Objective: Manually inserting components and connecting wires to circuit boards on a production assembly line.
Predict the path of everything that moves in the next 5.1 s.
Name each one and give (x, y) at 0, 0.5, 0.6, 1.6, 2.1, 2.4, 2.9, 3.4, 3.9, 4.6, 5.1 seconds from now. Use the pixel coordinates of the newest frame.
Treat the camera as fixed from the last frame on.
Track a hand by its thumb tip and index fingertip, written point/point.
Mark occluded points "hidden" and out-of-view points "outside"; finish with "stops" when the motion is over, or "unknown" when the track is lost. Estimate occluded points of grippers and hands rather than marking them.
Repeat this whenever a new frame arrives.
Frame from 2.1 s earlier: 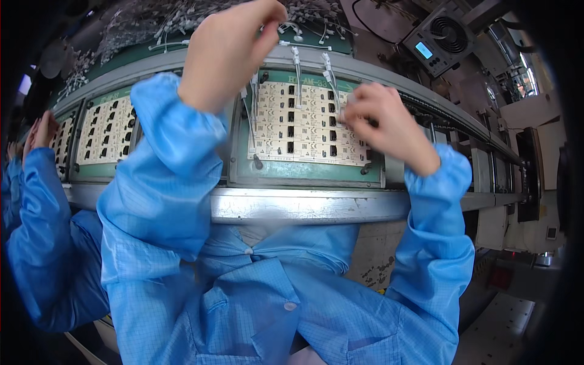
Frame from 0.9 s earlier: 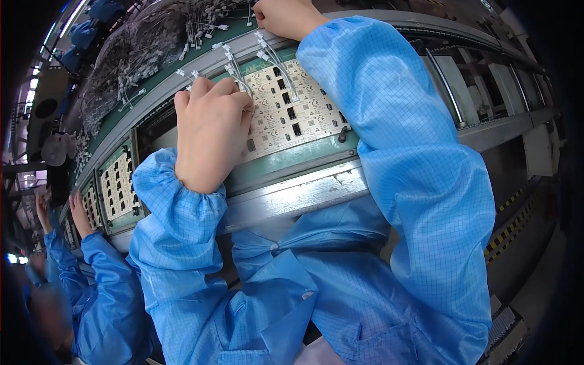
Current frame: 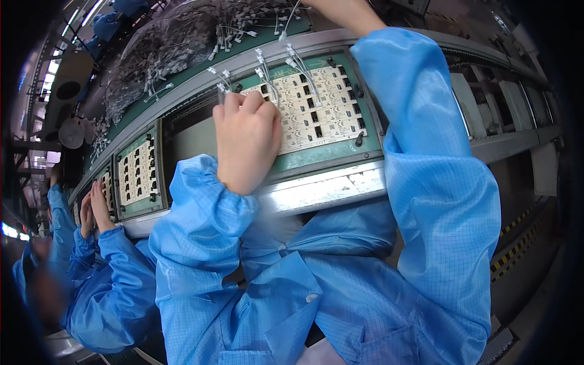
gray wire with white connectors: (291, 17) (309, 49) (305, 85) (309, 88) (318, 90) stops
gray wire with white connectors: hidden hidden hidden hidden (248, 23) (229, 54) (247, 77) (263, 99) (271, 102) (276, 103) (276, 103)
gray wire with white connectors: hidden hidden hidden hidden hidden hidden hidden (276, 32) (284, 37) (342, 20) (320, 98)
left hand: (274, 118)/(270, 117) (267, 42)/(271, 36) (275, 25)/(280, 22) (277, 9)/(273, 7) (231, 33)/(222, 25) (227, 75)/(224, 66) (263, 104)/(261, 89) (282, 129)/(281, 125) (276, 129)/(276, 126) (258, 93)/(260, 83) (222, 29)/(224, 26)
right hand: outside (344, 73)/(346, 67) (341, 101)/(344, 95) (344, 113)/(346, 109) (335, 77)/(332, 70) (305, 82)/(296, 70) (305, 75)/(300, 67) (298, 32)/(292, 22) (302, 23)/(295, 19) (363, 27)/(356, 18) (357, 126)/(356, 118)

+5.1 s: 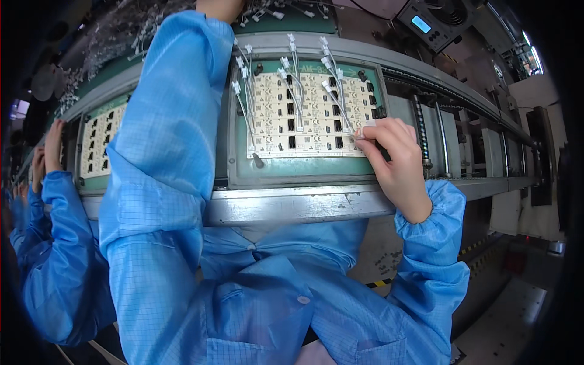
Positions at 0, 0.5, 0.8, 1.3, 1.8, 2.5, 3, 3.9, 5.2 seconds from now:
gray wire with white connectors: (340, 109) (350, 116) (337, 111) (345, 117) stops
gray wire with white connectors: hidden hidden hidden (323, 85) (316, 105) (307, 117) (302, 122) hidden hidden
left hand: outside outside (253, 8)/outside (309, 111)/(314, 103) (304, 135)/(309, 133) (287, 141)/(289, 136) (289, 151)/(288, 145) (336, 82)/(317, 60) (337, 78)/(338, 65)
right hand: (361, 144)/(363, 136) (357, 146)/(361, 143) (354, 143)/(359, 140) (354, 145)/(358, 144) (366, 150)/(359, 140) (376, 144)/(372, 133) (383, 131)/(381, 121) (347, 45)/(329, 36) (361, 63)/(364, 58)

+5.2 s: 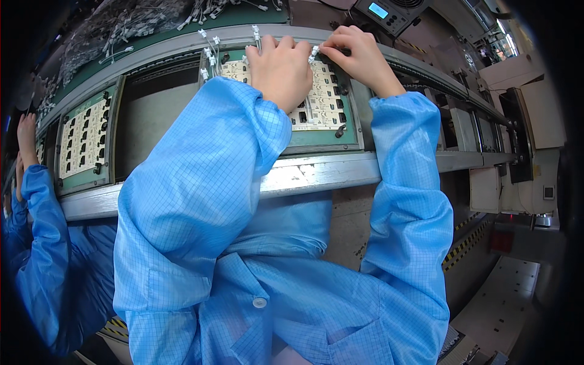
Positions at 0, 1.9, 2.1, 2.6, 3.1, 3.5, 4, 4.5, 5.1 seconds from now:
left hand: (301, 65)/(302, 53) (274, 41)/(283, 31) (271, 24)/(276, 18) (228, 41)/(221, 34) (227, 45)/(241, 42) (231, 46)/(239, 48) (228, 50)/(234, 54) (230, 34)/(238, 36) (180, 43)/(193, 38)
right hand: (324, 50)/(327, 46) (309, 53)/(292, 42) (315, 50)/(294, 37) (316, 51)/(292, 38) (312, 44)/(294, 29) (284, 41)/(268, 40) (264, 54)/(268, 44) (291, 28)/(281, 23) (247, 128)/(229, 126)

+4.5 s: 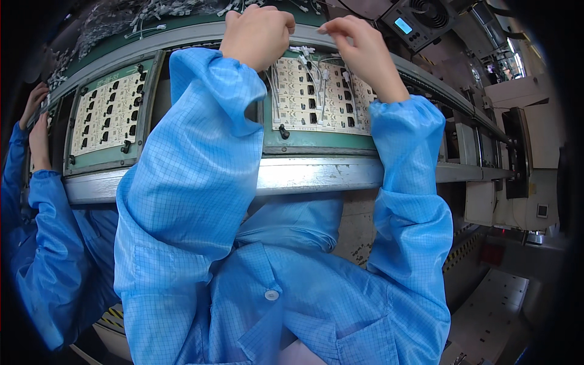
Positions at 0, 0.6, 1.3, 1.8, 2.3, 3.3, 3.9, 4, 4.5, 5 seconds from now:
green carrier tray with circuit board panel: (328, 99) (332, 98) (408, 97) (451, 113) (461, 121) (440, 126) stops
green carrier tray with circuit board panel: (108, 113) (108, 113) (108, 113) (103, 104) (113, 96) (110, 102) (125, 101) (125, 101) (121, 96) (139, 92)
left hand: (275, 30)/(280, 34) (226, 30)/(239, 28) (169, 62)/(175, 55) (82, 104)/(80, 97) (89, 107)/(84, 111) (100, 68)/(99, 67) (126, 38)/(129, 30) (115, 40)/(121, 27) (85, 57)/(96, 52) (80, 72)/(86, 66)
right hand: (334, 35)/(324, 29) (289, 124)/(271, 121) (401, 124)/(394, 118) (439, 127)/(447, 130) (432, 115)/(436, 112) (166, 23)/(160, 19) (157, 3)/outside (147, 7)/(143, 4) (144, 110)/(130, 112) (146, 113)/(137, 109)

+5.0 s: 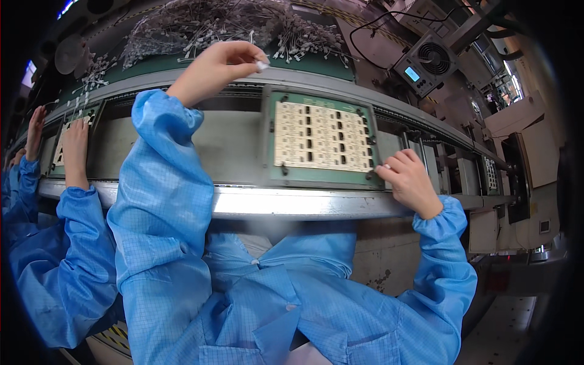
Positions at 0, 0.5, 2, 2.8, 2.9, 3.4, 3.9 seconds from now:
gray wire with white connectors: (255, 53) (282, 94) (284, 71) (285, 83) (286, 82) (289, 84) (298, 87)
gray wire with white connectors: (387, 167) (338, 94) (338, 82) (341, 85) (342, 84) (329, 84) (319, 86)
left hand: (260, 69)/(268, 65) (276, 106)/(296, 72) (295, 93)/(293, 87) (279, 105)/(278, 101) (278, 104)/(277, 100) (277, 107)/(278, 105) (280, 54)/(282, 53)
right hand: (392, 174)/(378, 167) (342, 78)/(342, 74) (349, 91)/(350, 90) (344, 98)/(348, 95) (343, 99)/(348, 94) (336, 102)/(339, 98) (326, 108)/(330, 104)

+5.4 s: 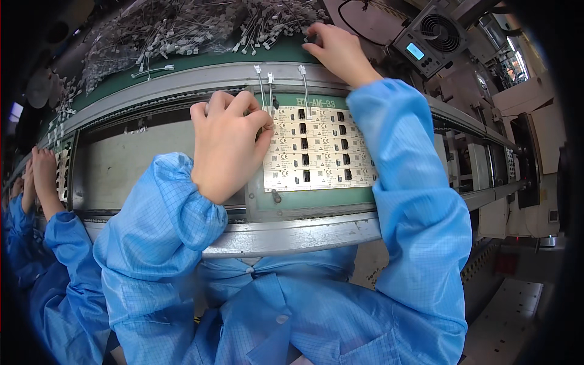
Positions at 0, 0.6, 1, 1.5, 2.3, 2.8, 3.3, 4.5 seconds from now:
gray wire with white connectors: (262, 88) (269, 87) (269, 87) (275, 91) (270, 96) stops
gray wire with white connectors: hidden hidden hidden (343, 58) (350, 79) (336, 87) (350, 93) (343, 90)
gray wire with white connectors: hidden hidden hidden hidden hidden hidden (256, 31) (248, 102)
left hand: (263, 131)/(263, 128) (259, 129)/(261, 125) (256, 125)/(256, 123) (253, 126)/(252, 123) (242, 61)/(242, 53) (239, 52)/(241, 47) (258, 14)/(254, 14) (261, 144)/(260, 139)
right hand: (306, 44)/(309, 36) (329, 3)/(323, 1) (357, 12)/(355, 7) (366, 68)/(367, 60) (367, 99)/(368, 90) (354, 114)/(357, 107) (367, 127)/(361, 120) outside

